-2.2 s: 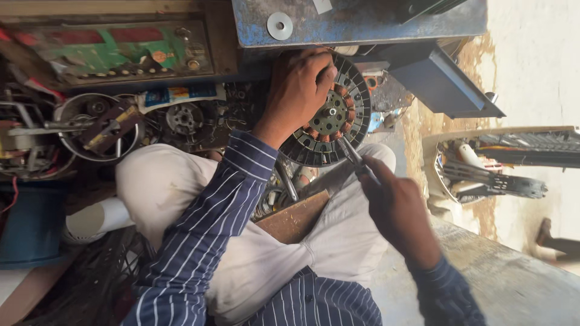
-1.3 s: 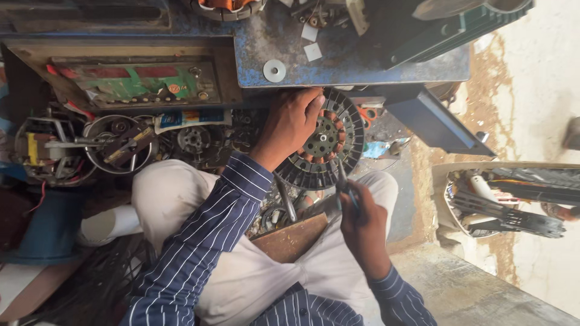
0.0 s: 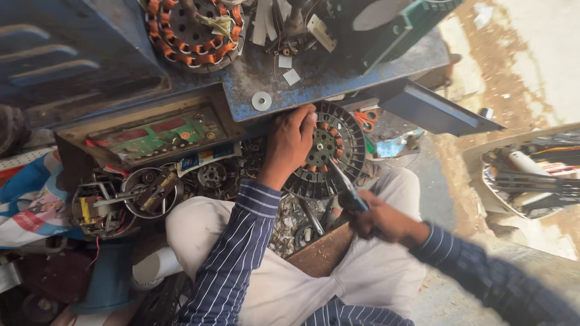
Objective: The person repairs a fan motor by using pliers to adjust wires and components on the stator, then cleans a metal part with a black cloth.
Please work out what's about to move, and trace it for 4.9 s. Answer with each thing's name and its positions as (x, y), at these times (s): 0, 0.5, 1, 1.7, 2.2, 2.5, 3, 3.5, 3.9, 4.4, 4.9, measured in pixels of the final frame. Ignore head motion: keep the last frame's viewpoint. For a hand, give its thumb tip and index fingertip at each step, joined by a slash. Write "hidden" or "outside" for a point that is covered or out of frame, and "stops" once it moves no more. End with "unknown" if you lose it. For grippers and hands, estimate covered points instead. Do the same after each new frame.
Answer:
blue-handled needle-nose pliers: (350, 188) (350, 195) (355, 188) (347, 195) (353, 185) (355, 174) (372, 158) (389, 202) (376, 230) (402, 223) (375, 186)
round fan stator with copper coils and black ribbed rim: (320, 147) (321, 147) (323, 147) (321, 151) (332, 140) (327, 142) (326, 150) (321, 150) (333, 160) (331, 146) (327, 154)
left hand: (313, 116)/(313, 109) (316, 119)/(313, 112) (317, 119)/(315, 104) (330, 128)/(318, 112) (336, 122)/(325, 101) (335, 129)/(334, 107) (337, 141)/(331, 116) (328, 131)/(321, 111) (353, 159)/(331, 115) (353, 170)/(327, 103) (352, 137)/(346, 110)
right hand: (361, 228)/(347, 212) (374, 235)/(353, 216) (360, 217)/(346, 201) (352, 240)/(342, 215) (373, 219)/(352, 199) (377, 204)/(358, 190) (390, 179)/(380, 164) (385, 213)/(384, 202) (379, 233)/(369, 226) (404, 241)/(393, 223) (397, 221)/(366, 197)

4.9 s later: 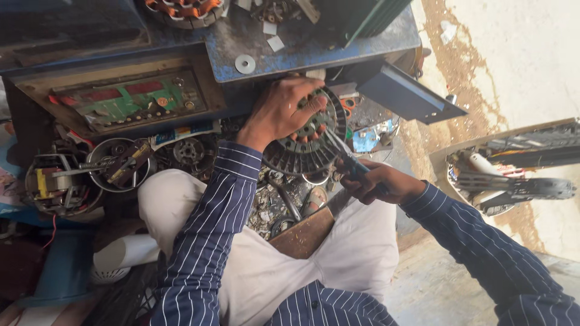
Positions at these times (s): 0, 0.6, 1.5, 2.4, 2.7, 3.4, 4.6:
blue-handled needle-nose pliers: (349, 158) (344, 165) (342, 158) (334, 156) (334, 152) (326, 146) (351, 203)
left hand: (328, 102)/(323, 79) (326, 104)/(327, 97) (326, 104)/(323, 102) (325, 99)/(317, 103) (322, 96)/(314, 99) (313, 92)/(306, 102) (320, 98)/(307, 100)
right hand: (369, 190)/(340, 170) (351, 183)/(348, 157) (341, 165)/(348, 159) (343, 186)/(336, 162) (344, 181)/(345, 165) (343, 172)/(339, 156) (361, 228)/(349, 214)

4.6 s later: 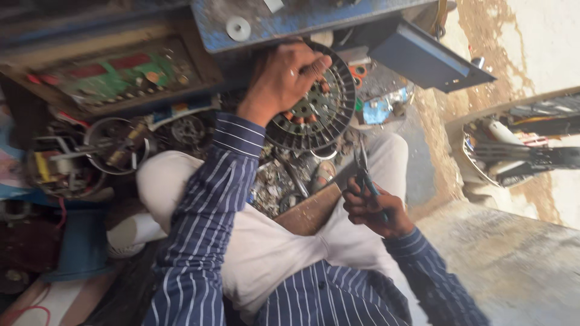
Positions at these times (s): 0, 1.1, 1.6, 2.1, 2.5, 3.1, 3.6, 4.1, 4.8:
blue-handled needle-nose pliers: (364, 177) (334, 147) (333, 143) (338, 133) (346, 117) (344, 109) (338, 151) (354, 186) (340, 138)
round fan stator with copper coils and black ribbed rim: (305, 96) (304, 94) (304, 96) (310, 89) (312, 96) (312, 86) (310, 88) (316, 94) (300, 88)
left hand: (330, 61)/(316, 65) (324, 62)/(318, 56) (330, 66)/(323, 49) (311, 134)/(326, 58) (320, 122)/(314, 46) (316, 123)/(310, 41) (317, 125)/(309, 45) (337, 125)/(304, 48) (324, 74)/(319, 46)
right hand: (374, 203)/(362, 189) (333, 167)/(334, 144) (333, 181)/(324, 149) (342, 166)/(340, 133) (352, 129)/(357, 112) (355, 126)/(351, 107) (353, 198)/(337, 172) (359, 201)/(349, 191) (363, 171)/(340, 155)

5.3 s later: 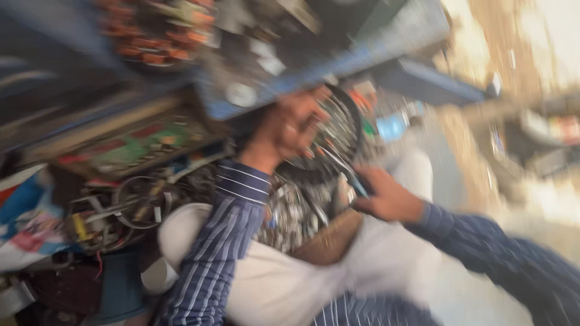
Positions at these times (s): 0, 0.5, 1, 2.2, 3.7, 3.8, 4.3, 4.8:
blue-handled needle-nose pliers: (351, 176) (342, 166) (344, 166) (340, 160) (345, 181) (343, 176) (337, 174) (340, 168)
round fan stator with copper coils and black ribbed rim: (317, 130) (322, 135) (306, 129) (311, 133) stops
left hand: (329, 118)/(328, 95) (327, 115)/(328, 93) (318, 109)/(321, 87) (316, 106)/(318, 89) (321, 107)/(321, 90) (321, 108)/(319, 89) (322, 111)/(320, 88) (325, 112)/(318, 84)
right hand: (353, 202)/(345, 174) (347, 191)/(340, 172) (356, 205)/(348, 161) (356, 197)/(351, 178) (369, 219)/(352, 203) (359, 217)/(344, 197) (340, 203)/(335, 181) (341, 201)/(347, 182)

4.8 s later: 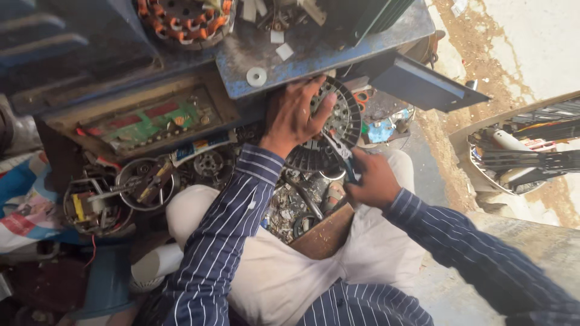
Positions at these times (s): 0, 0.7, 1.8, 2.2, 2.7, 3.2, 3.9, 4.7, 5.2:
blue-handled needle-nose pliers: (344, 154) (352, 132) (369, 204) (376, 195) (360, 161) (350, 161) (350, 160) (340, 167) (379, 201)
round fan stator with copper coils and black ribbed rim: (319, 119) (321, 118) (326, 122) (331, 114) (318, 120) (317, 122) (322, 129) (324, 122) (345, 120)
left hand: (332, 97)/(324, 75) (330, 93)/(326, 75) (317, 165)/(334, 89) (347, 149)/(325, 76) (334, 107)/(330, 76) (338, 118)/(332, 75) (347, 127)/(329, 86) (344, 124)/(329, 91) (349, 121)/(337, 92)
right hand: (347, 184)/(351, 166) (363, 146)/(358, 131) (376, 216)/(366, 214) (380, 211)/(370, 205) (385, 187)/(365, 179) (357, 188)/(353, 160) (356, 184)/(359, 165) (346, 197)/(336, 181) (402, 231)/(384, 220)

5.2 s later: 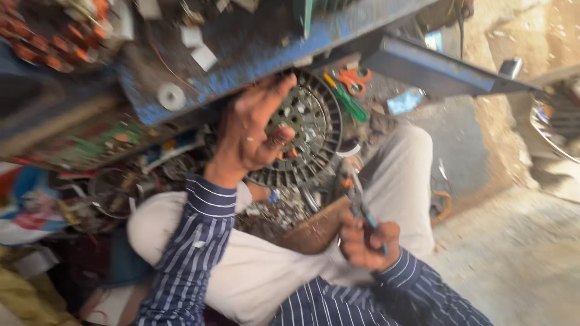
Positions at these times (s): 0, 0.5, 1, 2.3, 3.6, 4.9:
blue-handled needle-nose pliers: (358, 202) (365, 197) (328, 188) (322, 172) (327, 155) (352, 212)
round fan stator with copper coils and black ribbed rim: (293, 123) (278, 131) (262, 143) (273, 133) (276, 125) (282, 143)
left hand: (289, 133)/(289, 76) (284, 179)/(279, 77) (250, 140)/(280, 71) (263, 100)/(280, 85) (278, 101)/(284, 67) (292, 182)/(294, 89)
right hand: (378, 242)/(361, 225) (371, 219)/(362, 209) (356, 226)/(331, 205) (327, 185)/(327, 167) (343, 189)/(339, 164) (365, 242)/(350, 228)

